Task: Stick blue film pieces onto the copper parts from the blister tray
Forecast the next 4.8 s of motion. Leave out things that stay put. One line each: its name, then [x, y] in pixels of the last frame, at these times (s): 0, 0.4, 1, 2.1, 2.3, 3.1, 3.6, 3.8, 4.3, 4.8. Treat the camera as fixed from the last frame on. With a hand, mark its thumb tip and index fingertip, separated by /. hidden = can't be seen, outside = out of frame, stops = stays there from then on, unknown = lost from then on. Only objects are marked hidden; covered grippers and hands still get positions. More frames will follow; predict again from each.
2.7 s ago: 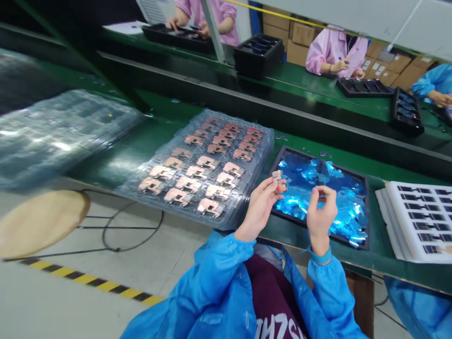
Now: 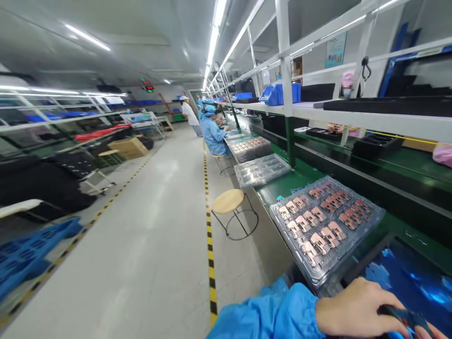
copper part with blue film: [404, 317] [400, 313] [415, 308] [343, 250] [316, 197] hidden hidden hidden [332, 199] [332, 199]
copper part with blue film: hidden hidden hidden hidden hidden outside outside outside [400, 286] [388, 277]
left hand: outside/[418, 323] outside/[417, 326] [411, 312]/[416, 313] [342, 239]/[339, 242] [316, 201]/[319, 204] [388, 224]/[390, 226] [451, 264]/outside outside/[449, 287] [380, 288]/[382, 282] [377, 289]/[373, 281]

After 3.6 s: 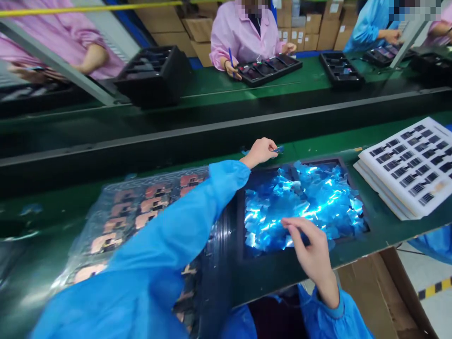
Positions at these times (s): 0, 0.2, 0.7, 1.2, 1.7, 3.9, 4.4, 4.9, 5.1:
copper part with blue film: [277, 150] [278, 200] [223, 309] [207, 319] [210, 311] [60, 247] hidden hidden hidden
copper part with blue film: hidden hidden hidden hidden hidden hidden [276, 145] [271, 150] [262, 149]
left hand: [276, 158]/[277, 156] [277, 200]/[274, 196] [238, 283]/[239, 267] [235, 288]/[236, 270] [225, 287]/[234, 263] [106, 223]/[105, 221] [258, 150]/[268, 148] [272, 154]/[275, 147] [270, 156]/[267, 152]
right hand: [291, 226]/[282, 222] [286, 218]/[290, 201] [248, 268]/[248, 260] [242, 271]/[235, 268] [242, 272]/[228, 275] [238, 266]/[233, 258] [264, 241]/[251, 239] [274, 229]/[267, 227] [269, 223]/[268, 211]

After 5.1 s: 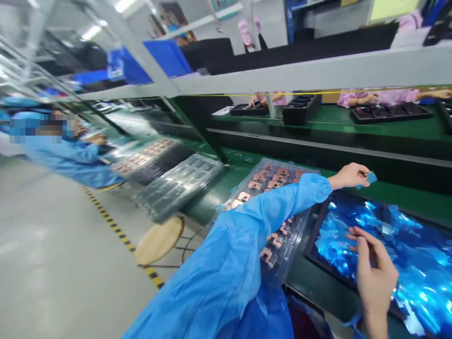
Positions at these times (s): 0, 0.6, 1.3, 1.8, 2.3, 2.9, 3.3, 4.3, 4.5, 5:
copper part with blue film: [369, 178] [313, 245] [308, 260] [309, 256] [289, 223] [261, 168] hidden hidden hidden hidden
copper part with blue film: hidden hidden hidden hidden hidden hidden [367, 191] [347, 186] [331, 201] [322, 230]
left hand: [370, 187]/[371, 182] [319, 246]/[307, 232] [306, 256]/[303, 248] [304, 259]/[305, 242] [291, 226]/[285, 222] [264, 168]/[267, 168] [283, 166]/[286, 166] [352, 188]/[346, 180] [339, 206]/[331, 197] [321, 239]/[328, 232]
right hand: [358, 239]/[356, 230] [321, 249]/[323, 246] [315, 257]/[311, 244] [314, 265]/[305, 260] [344, 263]/[340, 259] [364, 235]/[373, 222] [370, 235]/[377, 224] [345, 226]/[341, 218] [356, 224]/[353, 210] [331, 230]/[326, 232]

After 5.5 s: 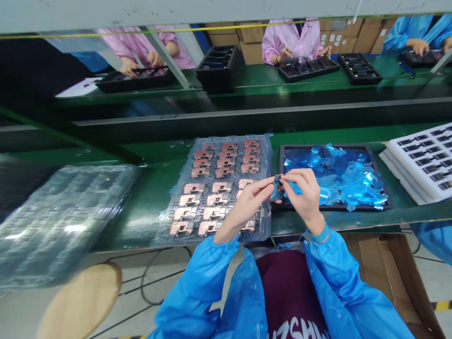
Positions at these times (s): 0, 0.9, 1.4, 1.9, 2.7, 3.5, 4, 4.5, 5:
copper part with blue film: [278, 187] [242, 176] [208, 139] hidden hidden hidden hidden hidden hidden
clear plastic blister tray: [67, 221] [67, 221] [67, 221] [67, 221] [51, 214] [76, 195] [226, 177] [225, 184] [214, 190]
left hand: [277, 186]/[283, 179] [240, 168]/[240, 173] [206, 137]/[208, 137] [209, 150]/[212, 152] [75, 212]/[71, 215] [150, 198]/[140, 194] [277, 179]/[267, 172] [237, 238]/[238, 228] [254, 196]/[249, 201]
right hand: [284, 180]/[280, 180] [313, 165]/[311, 160] [307, 166]/[305, 157] [299, 165]/[301, 157] [288, 156]/[292, 145] [296, 159]/[295, 153] [301, 161]/[302, 153] [308, 162]/[308, 156] [315, 162]/[315, 155]

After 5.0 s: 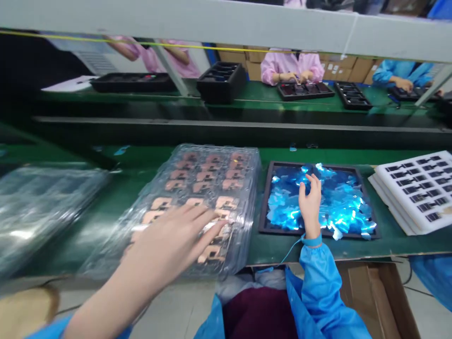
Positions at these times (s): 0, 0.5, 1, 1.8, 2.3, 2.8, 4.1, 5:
copper part with blue film: [311, 146] [315, 144] [303, 172] [280, 190] [280, 192] [277, 187] [243, 154] hidden
left hand: [226, 224]/[222, 228] [313, 149]/[316, 146] [303, 179]/[298, 176] [279, 189]/[282, 186] [279, 189]/[283, 188] [275, 189]/[278, 183] [244, 156]/[245, 155] [318, 152]/[319, 145]
right hand: [303, 184]/[304, 176] [311, 189]/[312, 176] [303, 181]/[306, 173] [286, 185]/[282, 185] [287, 186]/[284, 187] [284, 197]/[279, 197] [286, 190]/[279, 184] [300, 186]/[296, 177]

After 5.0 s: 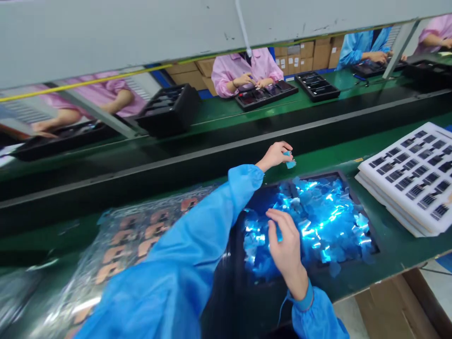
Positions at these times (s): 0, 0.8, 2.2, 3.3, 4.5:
copper part with blue film: [290, 159] [238, 256] [167, 238] hidden [181, 231]
copper part with blue film: hidden hidden [248, 191] [268, 176] [240, 252]
left hand: [292, 162]/[292, 154] [240, 258]/[251, 252] [183, 234]/[186, 225] [267, 180]/[270, 177] [248, 254]/[252, 238]
right hand: [274, 223]/[265, 214] [251, 237]/[246, 242] [265, 225]/[261, 218] [265, 231]/[258, 220] [253, 240]/[249, 236]

